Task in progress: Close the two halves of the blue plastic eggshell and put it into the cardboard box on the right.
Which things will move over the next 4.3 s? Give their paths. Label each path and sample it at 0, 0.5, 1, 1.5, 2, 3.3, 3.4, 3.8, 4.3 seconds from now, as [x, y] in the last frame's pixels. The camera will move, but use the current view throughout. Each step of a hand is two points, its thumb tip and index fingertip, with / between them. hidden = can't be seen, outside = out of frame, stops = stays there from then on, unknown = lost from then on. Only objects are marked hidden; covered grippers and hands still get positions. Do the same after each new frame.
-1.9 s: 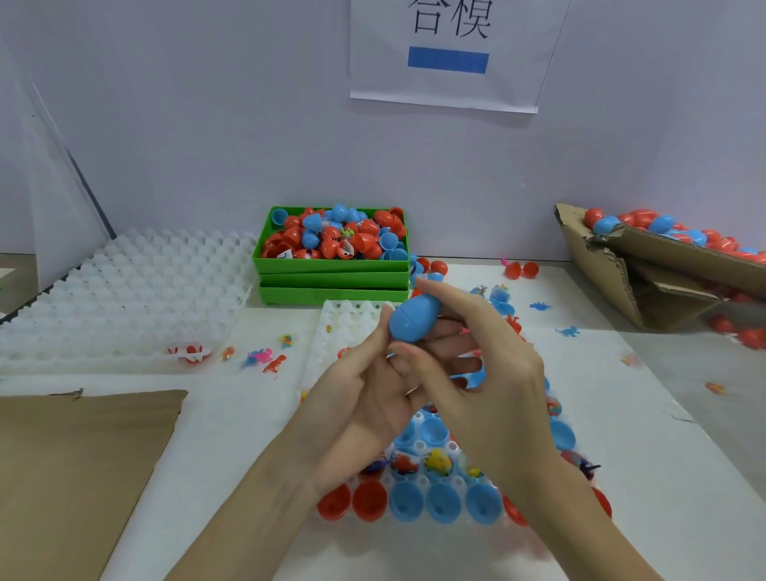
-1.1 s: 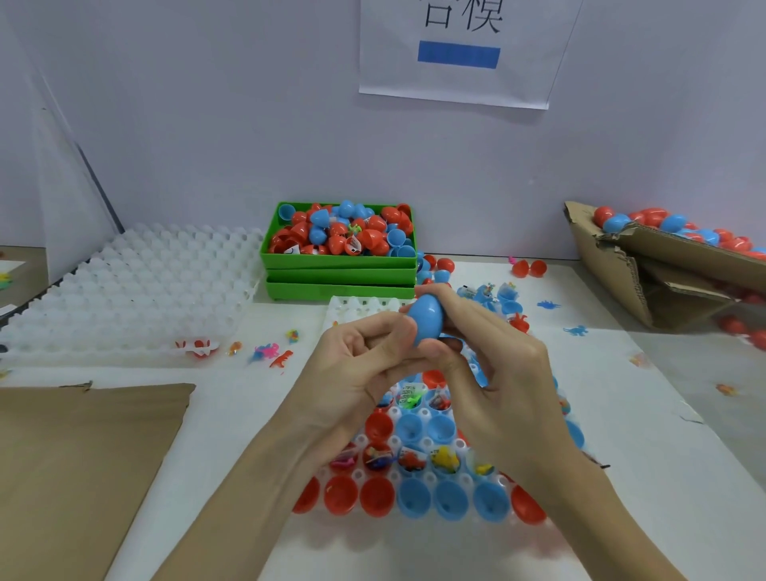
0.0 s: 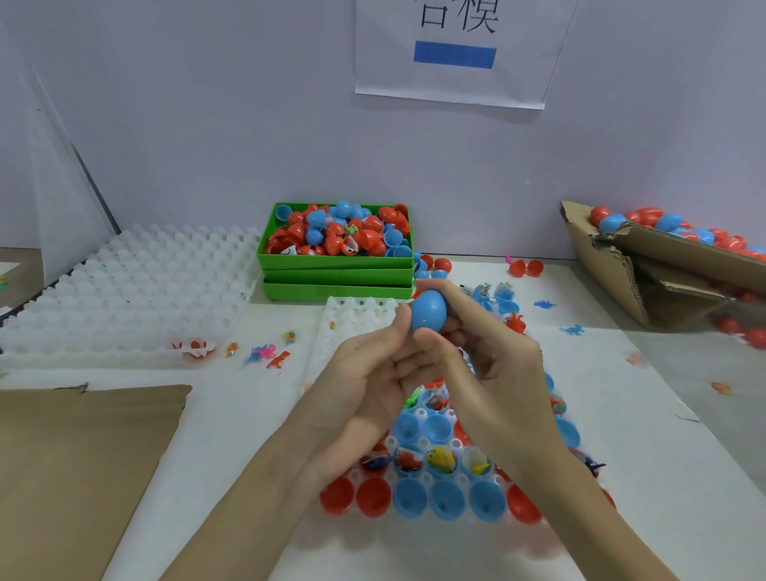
blue plastic eggshell: [429, 311] [450, 292] [661, 199] hidden hidden hidden hidden hidden hidden
blue plastic eggshell: hidden [469, 296] [469, 296] [469, 296] [466, 300] [405, 345] [401, 353] [377, 346] [382, 344]
small yellow toy: hidden [471, 304] [471, 304] [471, 304] [467, 306] hidden hidden hidden [413, 362]
left hand: [408, 299]/[452, 308] [358, 288]/[404, 326] [357, 295]/[396, 333] [349, 294]/[388, 333] [349, 294]/[389, 334] [403, 345]/[407, 331] [400, 342]/[402, 332] [374, 326]/[370, 321] [373, 325]/[381, 320]
right hand: [422, 332]/[425, 279] [435, 313]/[453, 270] [652, 193]/[620, 184] [482, 263]/[471, 260] [471, 291]/[461, 282] [407, 344]/[410, 338] [402, 343]/[405, 338] [400, 370]/[393, 357] [420, 348]/[408, 346]

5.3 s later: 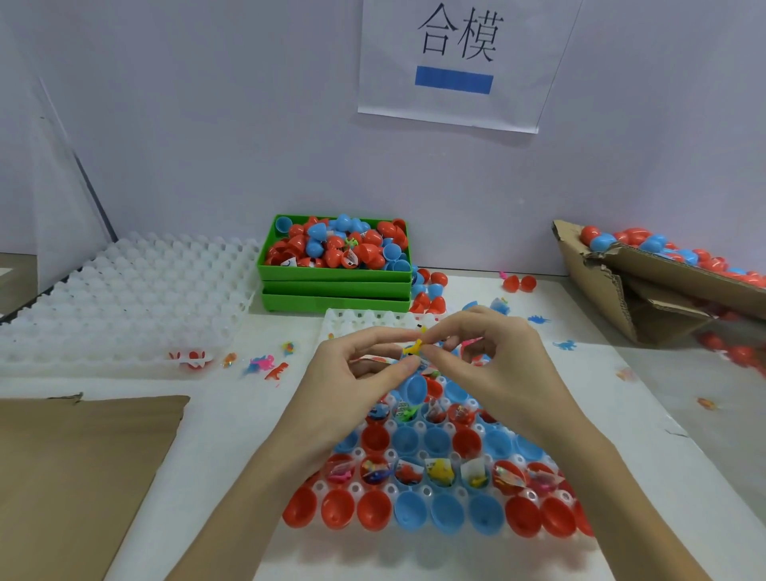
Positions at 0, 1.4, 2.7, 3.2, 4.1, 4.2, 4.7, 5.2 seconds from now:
blue plastic eggshell: [413, 380] [404, 331] [397, 321] [400, 321] [407, 333] [407, 334] [414, 329] [411, 334]
left hand: [417, 356]/[422, 330] [390, 336]/[390, 311] [395, 333]/[384, 294] [417, 344]/[401, 282] [428, 346]/[416, 304] [430, 343]/[418, 303] [395, 326]/[419, 300] [415, 342]/[416, 317]
right hand: [429, 348]/[422, 343] [405, 343]/[408, 309] [412, 338]/[406, 305] [409, 333]/[402, 317] [428, 328]/[389, 322] [428, 327]/[392, 320] [423, 314]/[385, 312] [439, 310]/[387, 328]

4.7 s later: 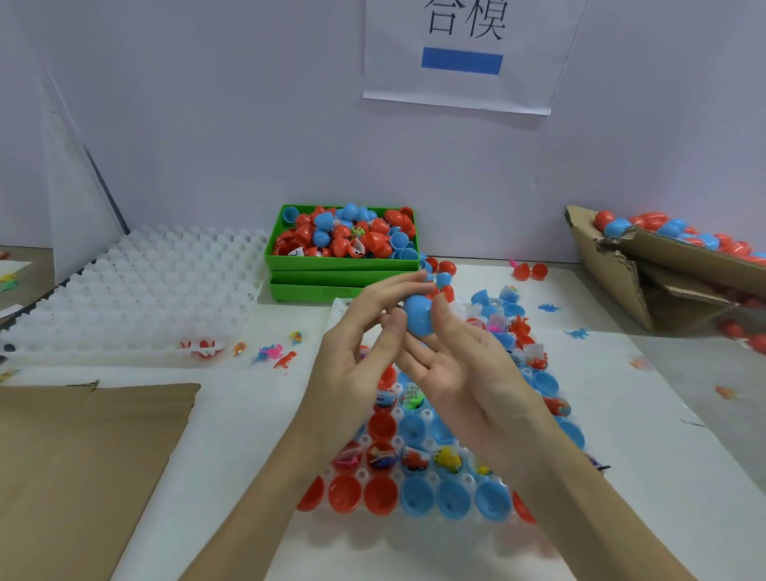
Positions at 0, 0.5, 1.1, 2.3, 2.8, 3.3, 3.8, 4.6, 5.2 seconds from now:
blue plastic eggshell: [419, 315] [416, 321] [620, 182] hidden hidden hidden hidden hidden hidden
blue plastic eggshell: hidden hidden [436, 328] [434, 325] [404, 350] [429, 312] [424, 316] [422, 315] [425, 301]
left hand: [400, 313]/[424, 286] [420, 329]/[421, 304] [369, 294]/[396, 292] [372, 321]/[385, 333] [395, 326]/[400, 325] [413, 327]/[419, 314] [404, 329]/[413, 312] [408, 319]/[416, 294] [415, 324]/[407, 282]
right hand: [428, 301]/[390, 299] [444, 296]/[391, 314] [619, 190]/[597, 177] [445, 337]/[439, 337] [429, 359]/[420, 360] [433, 323]/[434, 306] [426, 328]/[417, 302] [421, 334]/[430, 299] [431, 325]/[434, 293]

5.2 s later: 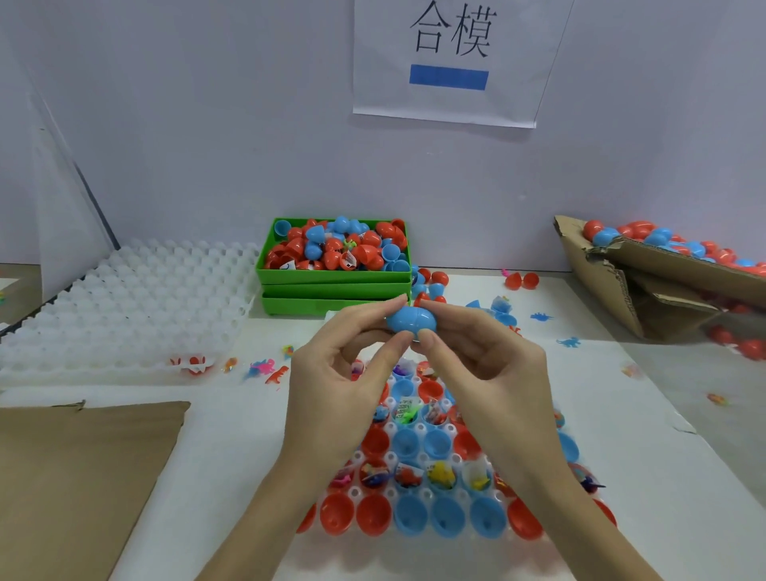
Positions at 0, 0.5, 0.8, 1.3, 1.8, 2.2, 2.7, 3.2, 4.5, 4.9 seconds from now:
blue plastic eggshell: [410, 320] [402, 331] [412, 334] [418, 343] [414, 337] [403, 339] [409, 341] [409, 331] [722, 219] hidden
left hand: [405, 338]/[397, 296] [417, 348]/[405, 293] [430, 349]/[420, 298] [435, 351]/[421, 313] [432, 348]/[423, 311] [422, 343]/[416, 317] [430, 342]/[426, 310] [404, 338]/[423, 298] [346, 309]/[375, 314] [358, 320]/[381, 336]
right hand: [421, 340]/[424, 307] [425, 326]/[398, 307] [427, 325]/[390, 311] [408, 360]/[390, 338] [417, 339]/[394, 325] [414, 344]/[386, 328] [419, 336]/[388, 320] [418, 332]/[416, 309] [603, 214]/[568, 215] [482, 301]/[469, 302]

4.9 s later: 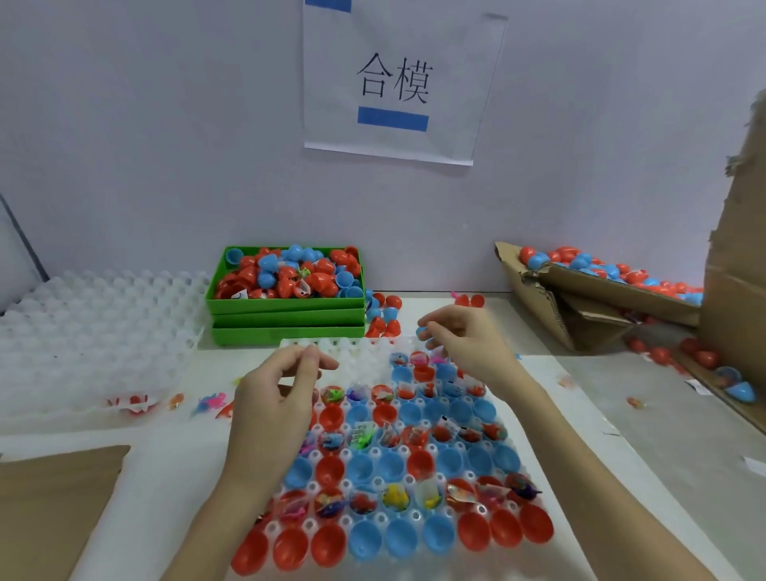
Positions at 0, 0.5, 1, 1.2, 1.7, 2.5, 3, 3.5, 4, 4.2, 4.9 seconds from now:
blue plastic eggshell: [401, 367] [397, 366] [355, 387] [355, 393] [366, 365] [350, 363] [366, 369] [358, 374] [355, 368] [350, 372] [358, 367]
left hand: [311, 349]/[334, 365] [318, 353]/[340, 372] [339, 362]/[342, 352] [341, 371]/[351, 369] [358, 369]/[364, 356] [347, 358]/[349, 332] [350, 370]/[369, 351] [353, 377]/[355, 365] [359, 371]/[347, 340] [355, 373]/[355, 347] [360, 378]/[360, 331]
right hand: [431, 325]/[419, 325] [413, 374]/[398, 376] [381, 387]/[367, 390] [377, 390]/[367, 386] [373, 368]/[361, 347] [373, 369]/[362, 341] [373, 375]/[366, 350] [369, 379]/[366, 349] [368, 375]/[367, 349] [361, 381]/[362, 353] [376, 371]/[370, 343]

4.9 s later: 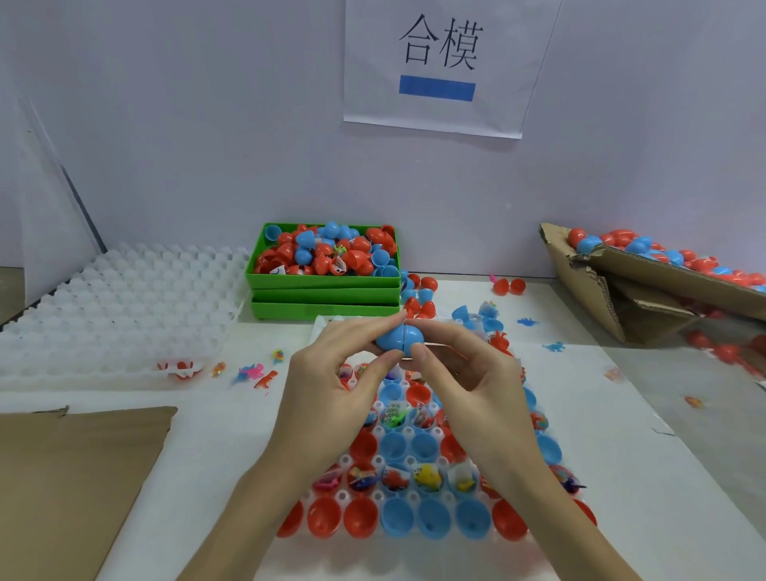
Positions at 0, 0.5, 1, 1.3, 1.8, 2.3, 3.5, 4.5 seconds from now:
left hand: [397, 356]/[398, 308] [410, 366]/[400, 302] [398, 365]/[396, 299] [400, 370]/[395, 300] [401, 367]/[401, 295] [418, 362]/[406, 317] [412, 355]/[410, 331] [386, 336]/[399, 323]
right hand: [413, 349]/[408, 321] [412, 346]/[406, 326] [406, 350]/[402, 336] [403, 354]/[402, 341] [403, 349]/[375, 336] [403, 356]/[365, 344] [405, 364]/[363, 350] [388, 373]/[401, 322]

